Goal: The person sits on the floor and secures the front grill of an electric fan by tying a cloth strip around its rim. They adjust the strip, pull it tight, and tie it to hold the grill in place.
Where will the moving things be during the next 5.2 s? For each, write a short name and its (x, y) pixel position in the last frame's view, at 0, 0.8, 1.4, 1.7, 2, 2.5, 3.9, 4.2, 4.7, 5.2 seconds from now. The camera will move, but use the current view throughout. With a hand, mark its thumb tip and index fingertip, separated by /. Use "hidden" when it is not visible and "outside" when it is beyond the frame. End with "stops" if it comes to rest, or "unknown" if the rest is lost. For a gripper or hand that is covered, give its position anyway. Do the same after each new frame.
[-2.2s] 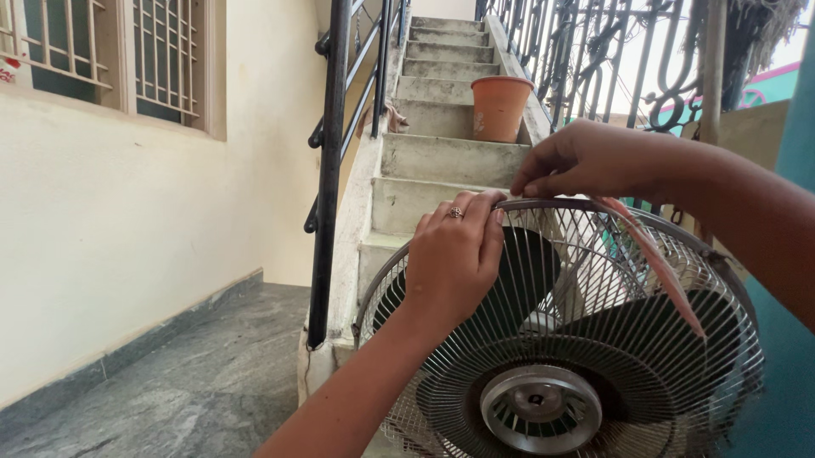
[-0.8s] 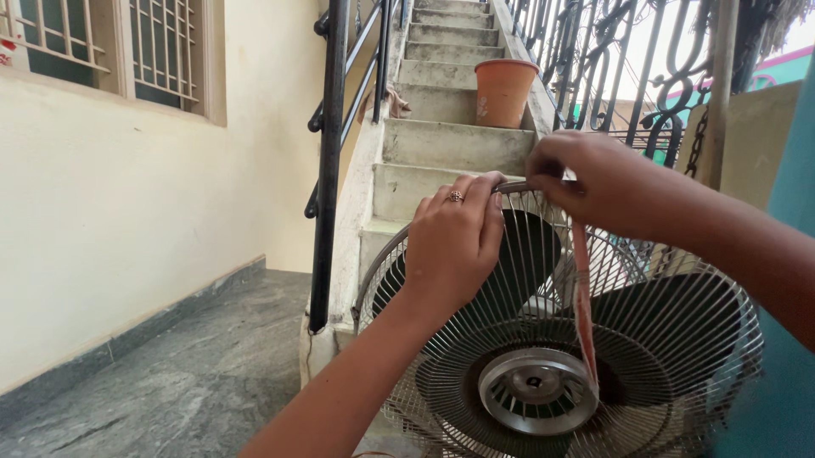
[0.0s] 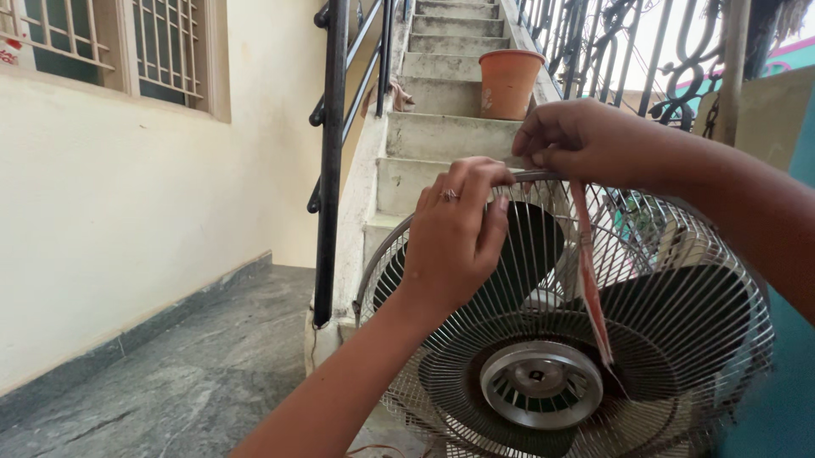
pink cloth strip: (585, 242) (585, 254) (583, 254) (579, 248) (575, 244) (575, 229) (596, 153) (615, 191) (610, 205) (617, 189)
left hand: (503, 202)/(502, 173) (458, 95)/(488, 101) (475, 55)/(525, 80) (522, 47)/(562, 72) (513, 62)/(557, 86) (496, 114)/(528, 120) (480, 130)/(474, 175) (507, 136)/(513, 129) (512, 165)/(515, 162) (482, 169)/(481, 179)
right hand: (538, 165)/(525, 155) (541, 165)/(527, 165) (543, 163)/(517, 156) (537, 164)/(530, 148) (534, 169)/(532, 164) (567, 141)/(564, 129) (549, 161)/(543, 147) (572, 115)/(554, 118) (553, 158)/(551, 153) (542, 150)/(543, 144)

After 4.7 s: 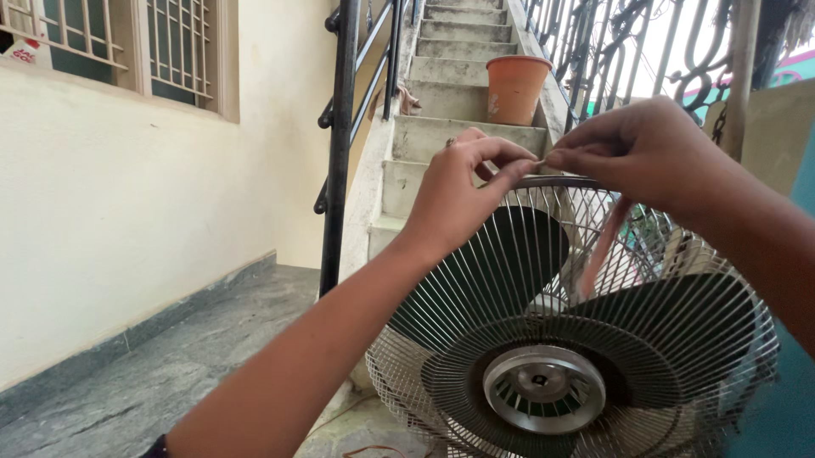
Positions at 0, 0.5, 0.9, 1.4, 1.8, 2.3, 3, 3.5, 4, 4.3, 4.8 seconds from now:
pink cloth strip: (620, 210) (627, 194) (628, 199) (626, 195) (627, 196) (627, 207) (626, 219) (629, 215) (626, 213) (633, 214) (634, 215)
left hand: (523, 168)/(525, 165) (493, 171)/(491, 181) (493, 171)/(494, 182) (493, 173)/(492, 183) (493, 173)/(493, 182) (495, 173)/(491, 180) (493, 175)/(493, 178) (524, 187)/(533, 167) (501, 188)/(517, 174) (503, 201)/(522, 176) (503, 202)/(521, 180)
right hand: (564, 162)/(562, 157) (552, 154)/(553, 148) (552, 163)/(542, 161) (541, 168)/(537, 167) (553, 171)/(547, 172) (534, 172)/(542, 169) (561, 198)/(546, 178) (554, 185)/(542, 178) (552, 182)/(544, 183) (544, 172)/(546, 191) (541, 212)/(555, 201)

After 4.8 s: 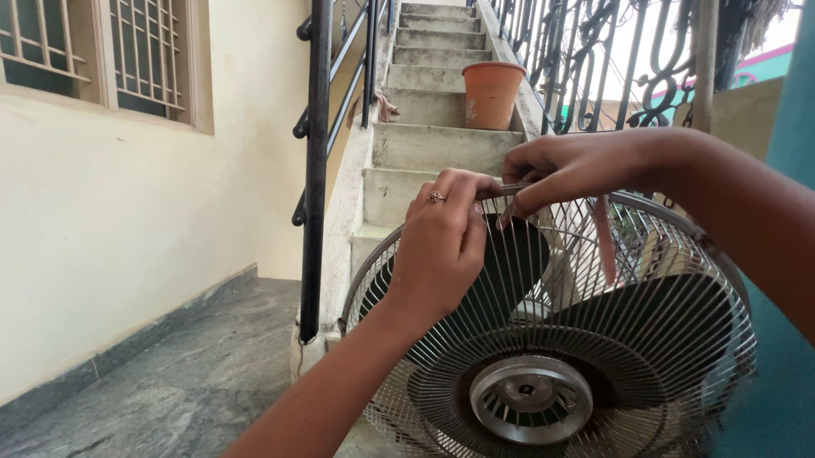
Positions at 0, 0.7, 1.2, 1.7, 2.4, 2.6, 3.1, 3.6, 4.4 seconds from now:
pink cloth strip: (602, 219) (601, 219) (593, 221) (593, 224) (600, 230) (602, 227) (600, 232) (596, 234) (611, 268)
left hand: (474, 212)/(491, 190) (424, 133)/(469, 130) (435, 66)/(496, 93) (483, 68)/(534, 110) (660, 1)/(685, 24) (647, 31)/(633, 73) (526, 78)/(553, 124) (547, 41)/(587, 120) (502, 70)/(552, 129)
right hand: (513, 220)/(527, 207) (516, 216)/(505, 155) (504, 199)/(505, 147) (510, 179)/(507, 172) (514, 185)/(504, 159) (517, 186)/(509, 174) (514, 192)/(508, 147) (509, 194)/(500, 189) (536, 252)/(508, 177)

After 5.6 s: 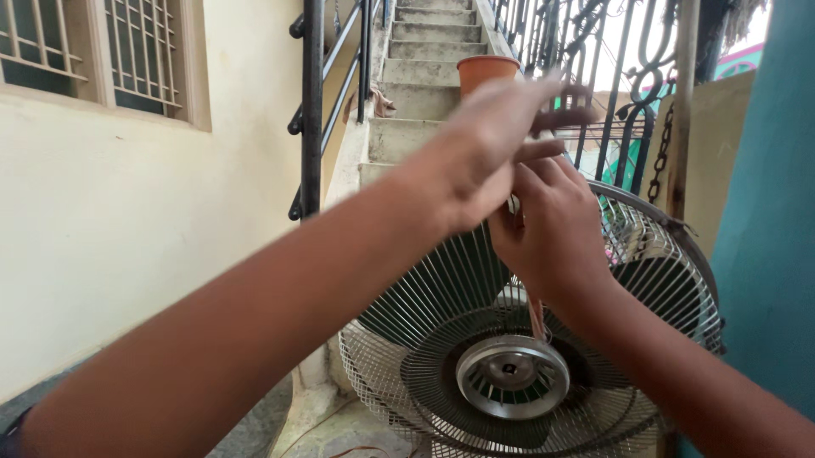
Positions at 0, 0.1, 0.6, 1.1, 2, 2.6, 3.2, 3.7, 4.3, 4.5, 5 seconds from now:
pink cloth strip: (535, 299) (540, 293) (523, 229) (546, 200) (482, 168) (486, 179) (474, 179) (471, 171) (466, 168) (469, 186) (468, 186)
left hand: (562, 77)/(586, 113) (572, 48)/(597, 44) (487, 169)/(491, 163) (484, 166)/(485, 162) (474, 189)/(483, 179) (465, 181)/(458, 185) (465, 180)/(481, 188) (469, 185)/(461, 178) (461, 182)/(461, 171) (468, 192)/(462, 183) (466, 181)/(467, 186)
right hand: (497, 205)/(499, 176) (505, 192)/(505, 188) (495, 151)/(492, 140) (511, 144)/(501, 130) (471, 192)/(469, 179) (490, 175)/(485, 175) (464, 169)/(477, 179) (473, 153)/(471, 172) (465, 178)/(469, 191) (463, 175)/(471, 186) (468, 198)/(488, 190)

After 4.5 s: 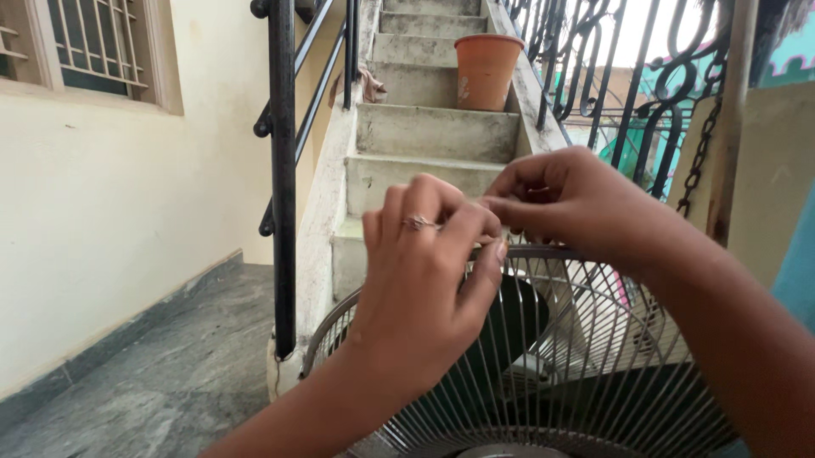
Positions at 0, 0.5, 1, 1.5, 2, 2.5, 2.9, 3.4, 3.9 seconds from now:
pink cloth strip: (494, 232) (491, 227) (510, 227) (506, 232) (510, 245) (522, 234) (513, 236) (507, 246) (449, 254)
left hand: (496, 251)/(487, 234) (490, 225)/(488, 222) (499, 228)/(500, 231) (500, 224)/(498, 233) (481, 269)/(463, 257) (522, 278)/(485, 258) (499, 287)/(475, 281) (495, 303)/(461, 288) (426, 293)/(414, 284)
right hand: (485, 211)/(494, 223) (492, 247)/(519, 231) (523, 211)/(535, 224) (520, 224)/(509, 223) (546, 224)/(530, 233) (496, 206)/(511, 217) (482, 205)/(529, 226) (508, 214)/(547, 239) (557, 206)/(589, 231)

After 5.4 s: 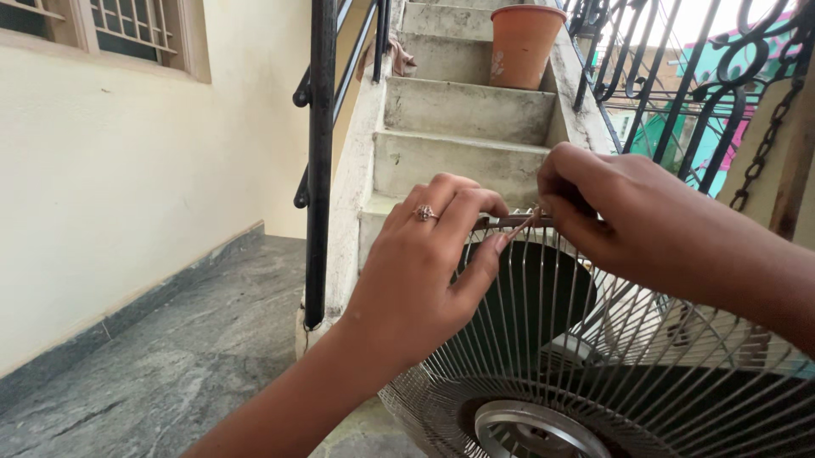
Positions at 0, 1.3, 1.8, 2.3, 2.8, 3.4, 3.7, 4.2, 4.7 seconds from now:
pink cloth strip: (522, 225) (526, 218) (525, 219) (548, 206) (532, 215) (531, 207) (534, 208) (531, 212) (504, 199)
left hand: (502, 244)/(495, 210) (500, 220)/(511, 207) (512, 231)/(510, 212) (520, 228)/(511, 208) (493, 233)/(492, 218) (527, 246)/(504, 250) (527, 258)/(502, 257) (502, 255)/(483, 270) (439, 248)/(448, 265)
right hand: (539, 217)/(551, 202) (540, 205)/(540, 207) (537, 225)/(556, 228) (582, 148)/(582, 159) (562, 176)/(554, 171) (525, 186)/(546, 209) (541, 186)/(556, 188) (538, 185)/(556, 198) (541, 163)/(553, 187)

